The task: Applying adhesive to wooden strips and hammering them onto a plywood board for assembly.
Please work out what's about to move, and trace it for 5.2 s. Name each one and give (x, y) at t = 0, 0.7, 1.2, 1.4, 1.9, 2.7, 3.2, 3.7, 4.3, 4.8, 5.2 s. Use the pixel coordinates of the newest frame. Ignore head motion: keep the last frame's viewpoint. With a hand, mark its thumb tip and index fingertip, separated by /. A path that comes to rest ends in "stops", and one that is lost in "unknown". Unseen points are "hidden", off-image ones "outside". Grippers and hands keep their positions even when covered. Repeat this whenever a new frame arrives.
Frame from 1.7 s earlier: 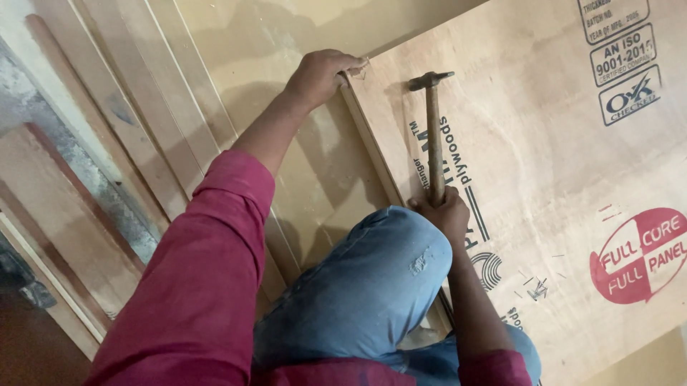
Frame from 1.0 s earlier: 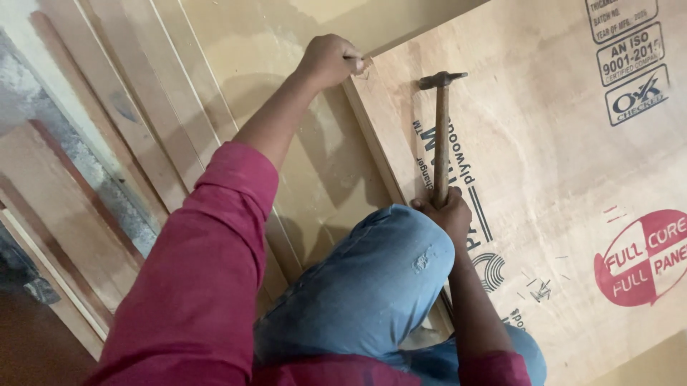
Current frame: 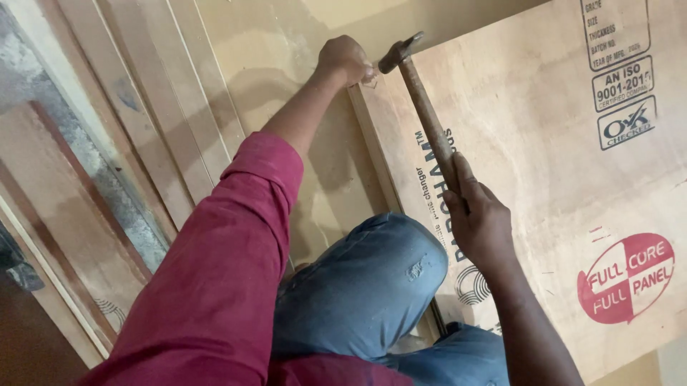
wooden-handled hammer: (435, 134) (423, 135) (447, 114) (424, 129) (420, 144) (416, 143) (421, 136) (435, 129) (405, 149) (445, 173) (457, 160)
left hand: (373, 73)/(366, 73) (372, 72)/(364, 68) (373, 68)/(365, 68) (372, 70)/(364, 68) (372, 69)/(365, 67) (371, 72)/(364, 69) (372, 68)/(364, 67) (371, 68)/(363, 65) (367, 70)/(360, 67) (372, 138)/(402, 121) (393, 165)/(419, 157)
right hand: (445, 193)/(460, 155) (438, 188)/(449, 148) (449, 184)/(467, 145) (442, 184)/(459, 146) (436, 188)/(447, 148) (432, 188)/(443, 150) (433, 190)/(446, 152) (435, 192)/(453, 162) (417, 197)/(424, 162) (452, 213)/(462, 198) (530, 299)/(538, 290)

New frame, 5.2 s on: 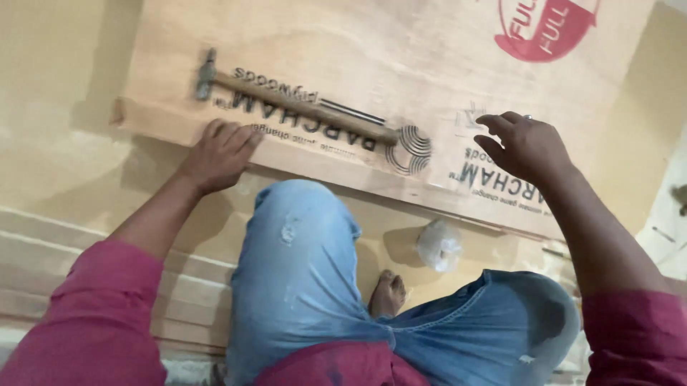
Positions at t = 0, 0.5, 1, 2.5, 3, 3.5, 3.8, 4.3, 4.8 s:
wooden-handled hammer: (295, 105) (295, 105) (295, 105) (326, 150) (304, 132) (320, 146) (334, 138) (331, 150) (370, 121)
left hand: (251, 163)/(259, 134) (246, 146)/(258, 126) (336, 154)/(339, 115) (253, 123)/(247, 125) (251, 123)/(250, 126) (254, 122)/(248, 123) (252, 136)/(242, 102) (236, 126)/(247, 103) (236, 126)/(245, 106)
right hand: (475, 141)/(478, 122) (474, 142)/(476, 134) (423, 103)/(431, 101) (365, 191)/(357, 152) (351, 194)/(333, 145) (358, 193)/(341, 144) (371, 186)/(358, 141) (373, 197)/(359, 153) (368, 187)/(364, 149)

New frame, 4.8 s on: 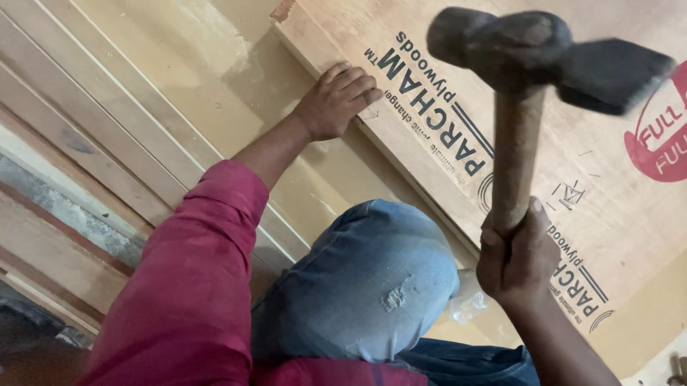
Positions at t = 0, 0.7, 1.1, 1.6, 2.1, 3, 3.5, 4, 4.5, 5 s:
wooden-handled hammer: (515, 161) (439, 153) (449, 146) (498, 174) (428, 173) (555, 268) outside (631, 348) (570, 243) (544, 241)
small steel nail: hidden hidden hidden hidden hidden hidden (572, 204) (513, 178) (436, 143) (390, 132)
left hand: (359, 105)/(378, 92) (356, 108)/(377, 92) (356, 106)/(379, 90) (358, 104)/(378, 91) (357, 106)/(377, 91) (397, 184)/(422, 167) (570, 208)/(586, 207) (550, 199)/(560, 199) (440, 147)/(450, 146) (394, 142)/(398, 141)
right hand: (476, 215)/(499, 182) (457, 222)/(470, 178) (466, 222)/(482, 179) (463, 226)/(488, 194) (448, 225)/(468, 192) (551, 314)/(567, 275) outside outside/(616, 375) (547, 276)/(555, 261) (525, 262)/(528, 259)

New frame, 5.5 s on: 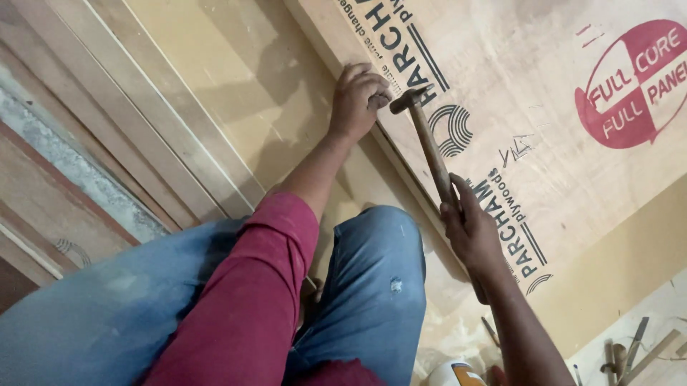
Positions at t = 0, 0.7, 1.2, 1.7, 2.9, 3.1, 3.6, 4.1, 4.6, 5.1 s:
wooden-handled hammer: (440, 180) (436, 133) (424, 134) (451, 168) (315, 195) (369, 145) (375, 147) (458, 174) (425, 178) (461, 147)
small steel nail: (383, 100) (380, 92) (377, 90) (367, 121) stops
left hand: (384, 99)/(384, 96) (381, 95)/(379, 98) (380, 93)/(377, 97) (347, 90)/(381, 77) (412, 176)/(419, 166) (415, 187)/(424, 168) (406, 189)/(425, 168) (413, 183)/(428, 169) (407, 182)/(425, 169) (405, 180)/(425, 167)
right hand: (442, 204)/(449, 181) (445, 186)/(454, 145) (440, 183)/(453, 140) (450, 203)/(465, 170) (342, 199)/(295, 180) (359, 179)/(320, 155) (371, 160)/(341, 131) (455, 199)/(465, 170) (432, 209)/(437, 172) (456, 204)/(474, 167)

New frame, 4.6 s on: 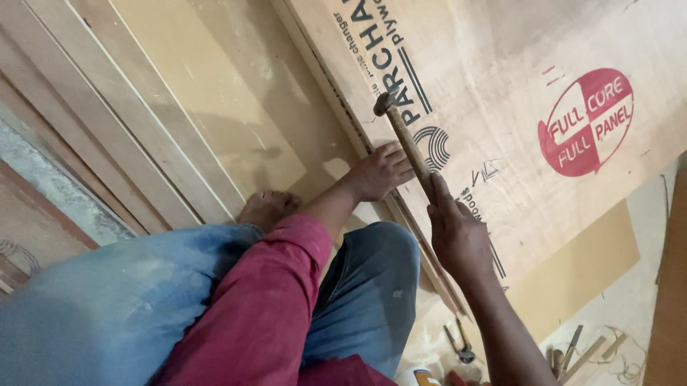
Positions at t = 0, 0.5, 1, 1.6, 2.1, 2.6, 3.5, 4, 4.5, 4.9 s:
wooden-handled hammer: (425, 177) (467, 148) (506, 164) (425, 178) (425, 167) (459, 173) (499, 232) (488, 349) (500, 280) (492, 262)
left hand: (399, 178)/(417, 166) (397, 176)/(417, 165) (396, 177)/(417, 166) (397, 179)/(416, 166) (396, 175)/(414, 162) (396, 174)/(413, 164) (461, 177)/(466, 153) (519, 148)/(520, 146) (484, 172)/(493, 170) (457, 185)/(458, 184)
right hand: (431, 208)/(438, 171) (458, 205)/(480, 169) (455, 209)/(483, 179) (435, 208)/(448, 173) (433, 214)/(447, 180) (437, 215)/(456, 188) (479, 260)/(508, 244) (471, 363)/(487, 356) (488, 298)/(502, 282) (484, 280)/(498, 260)

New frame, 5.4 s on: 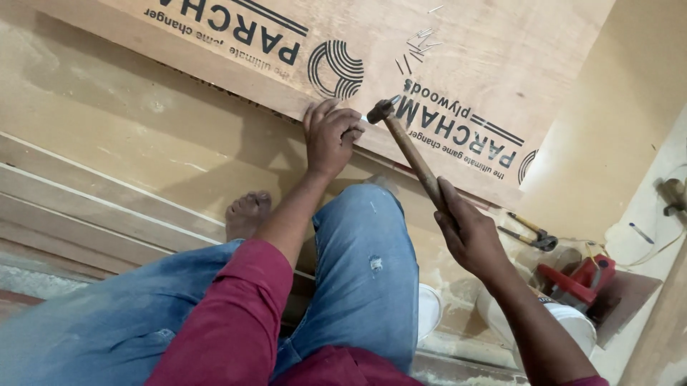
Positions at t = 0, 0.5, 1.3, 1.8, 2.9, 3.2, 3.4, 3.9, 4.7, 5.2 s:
wooden-handled hammer: (432, 188) (415, 177) (424, 191) (468, 211) (415, 180) (410, 186) (427, 172) (472, 196) (450, 212) (400, 193)
left hand: (356, 129)/(359, 128) (354, 128)/(354, 127) (347, 141)/(349, 114) (346, 139)/(344, 107) (332, 131)/(339, 110) (330, 132)/(335, 113) stops
right hand: (437, 216)/(442, 178) (428, 218)/(429, 177) (438, 228)/(440, 192) (473, 229)/(459, 203) (433, 210)/(429, 176) (431, 211)/(428, 175) (443, 214)/(445, 181) (448, 220)/(454, 194) (418, 222)/(426, 192) (409, 221)/(416, 193)

